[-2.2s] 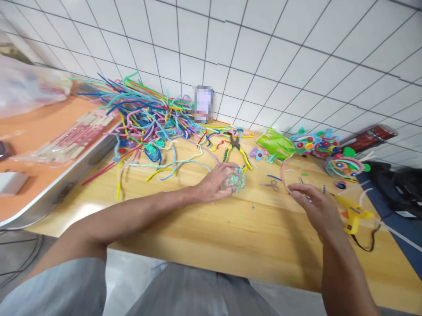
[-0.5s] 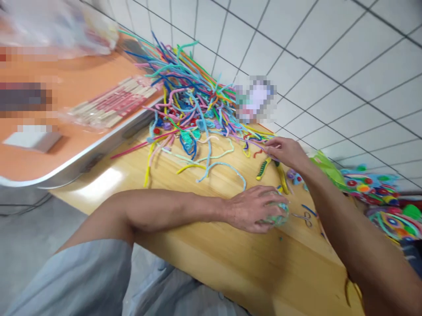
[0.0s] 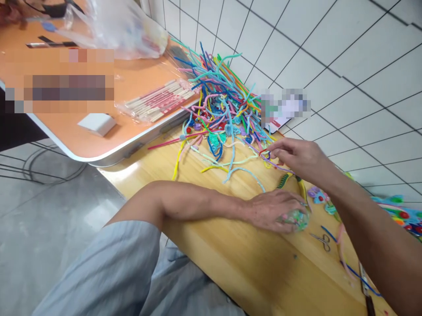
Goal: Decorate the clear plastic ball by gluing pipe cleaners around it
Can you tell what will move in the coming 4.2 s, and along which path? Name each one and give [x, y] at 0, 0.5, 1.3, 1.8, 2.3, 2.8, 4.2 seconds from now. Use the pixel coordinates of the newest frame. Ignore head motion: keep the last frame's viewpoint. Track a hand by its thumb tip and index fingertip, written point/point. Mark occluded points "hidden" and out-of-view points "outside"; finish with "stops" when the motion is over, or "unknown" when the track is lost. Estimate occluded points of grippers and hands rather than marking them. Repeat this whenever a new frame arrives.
clear plastic ball with decorations: [298, 219] [297, 218] [296, 216] [295, 212] [292, 210] [294, 211] [313, 249]
light blue pipe cleaner: [246, 170] [235, 170] [265, 138] [304, 138] [405, 177] [337, 223] [311, 310]

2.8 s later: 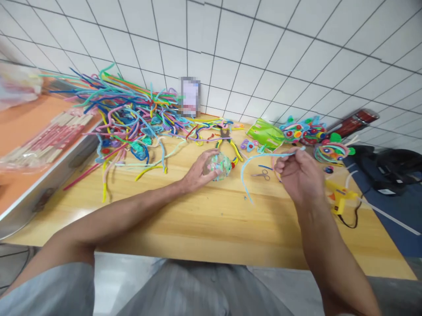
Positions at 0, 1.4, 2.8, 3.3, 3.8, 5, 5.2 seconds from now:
clear plastic ball with decorations: [219, 167] [213, 185] [213, 185] [213, 185] [213, 185] [216, 187] [220, 183]
light blue pipe cleaner: [254, 157] [247, 226] [290, 157] [252, 145] [267, 156] [263, 167] [262, 167]
left hand: [219, 171]/[219, 154] [260, 174]/[244, 173] [265, 189]/[252, 200] [265, 189]/[254, 203] [260, 179]/[252, 194] [215, 204]/[224, 173] [219, 198]/[225, 166]
right hand: [296, 148]/[290, 153] [250, 180]/[245, 193] [273, 158]/[255, 177] [265, 179]/[252, 178] [254, 179]/[252, 177] [242, 177]/[245, 176] [242, 179]/[245, 178]

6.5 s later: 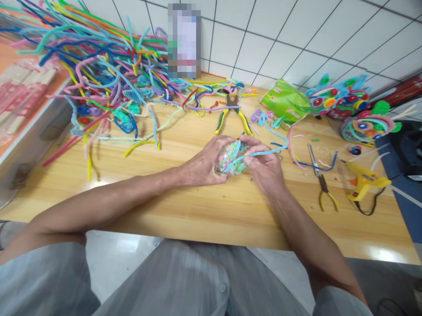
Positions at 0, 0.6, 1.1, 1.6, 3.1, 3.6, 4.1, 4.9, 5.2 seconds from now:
light blue pipe cleaner: [274, 152] [270, 152] [265, 148] [263, 149] [255, 144] [252, 144] [248, 138] [246, 140] [246, 142]
left hand: [230, 176]/[241, 141] [232, 170]/[240, 144] [231, 173]/[241, 147] [230, 174]/[240, 148] [229, 180]/[238, 152] [229, 178]/[236, 150] [226, 178]/[236, 143] stops
right hand: [243, 158]/[246, 157] [240, 157]/[243, 156] [238, 159]/[242, 157] [235, 163]/[241, 155] [232, 161]/[236, 143] [231, 158]/[235, 141] [231, 156]/[234, 136] [235, 154]/[233, 140] [236, 153]/[237, 141]

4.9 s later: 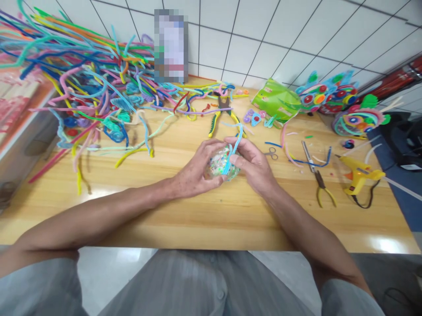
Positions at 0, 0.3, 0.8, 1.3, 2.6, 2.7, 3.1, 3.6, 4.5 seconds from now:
light blue pipe cleaner: [237, 143] [238, 144] [242, 145] [249, 146] [236, 153] [237, 152] [237, 152] [232, 160] [233, 153]
left hand: [225, 178]/[231, 147] [225, 179]/[229, 148] [224, 180]/[230, 151] [224, 180]/[230, 148] [228, 186]/[230, 147] [228, 187]/[230, 147] [226, 188]/[233, 149] [230, 185]/[237, 148] [227, 187]/[233, 148]
right hand: [227, 158]/[225, 143] [229, 156]/[230, 144] [230, 154]/[233, 151] [236, 152]/[239, 151] [228, 160]/[230, 155] [230, 157]/[231, 154] [230, 158]/[231, 156] [230, 149]/[234, 149] [228, 153]/[233, 149]

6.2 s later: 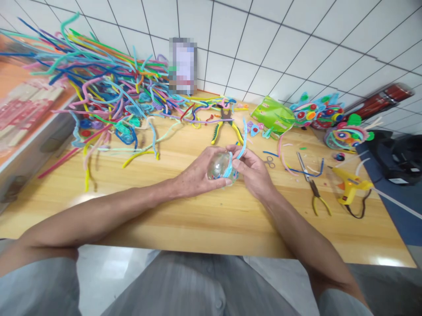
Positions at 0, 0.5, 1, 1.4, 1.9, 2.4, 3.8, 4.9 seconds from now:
light blue pipe cleaner: [237, 157] [238, 159] [236, 159] [238, 159] [237, 163] [238, 163] [232, 172] [230, 176]

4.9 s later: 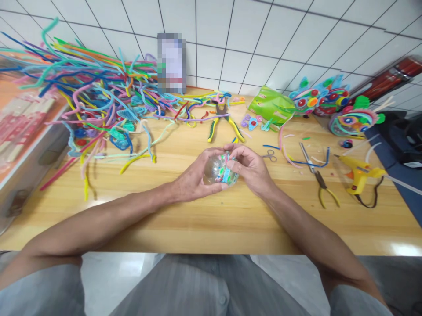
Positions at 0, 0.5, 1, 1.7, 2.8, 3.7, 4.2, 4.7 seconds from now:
light blue pipe cleaner: [227, 175] [222, 164] [225, 168] [223, 167] stops
yellow hot glue gun: [361, 173] [361, 173] [361, 173] [361, 173] [361, 173] [361, 173] [367, 174] [361, 155]
left hand: [226, 188]/[226, 152] [226, 181]/[222, 151] [227, 182]/[223, 153] [225, 179]/[224, 153] [224, 178]/[226, 153] [220, 180]/[220, 149] [221, 175]/[221, 150] [220, 176]/[221, 149]
right hand: [225, 163]/[230, 161] [223, 168]/[227, 155] [226, 163]/[230, 158] [224, 167]/[226, 153] [224, 169]/[227, 154] [252, 158]/[244, 162] [348, 175]/[379, 189] [346, 157]/[352, 160]

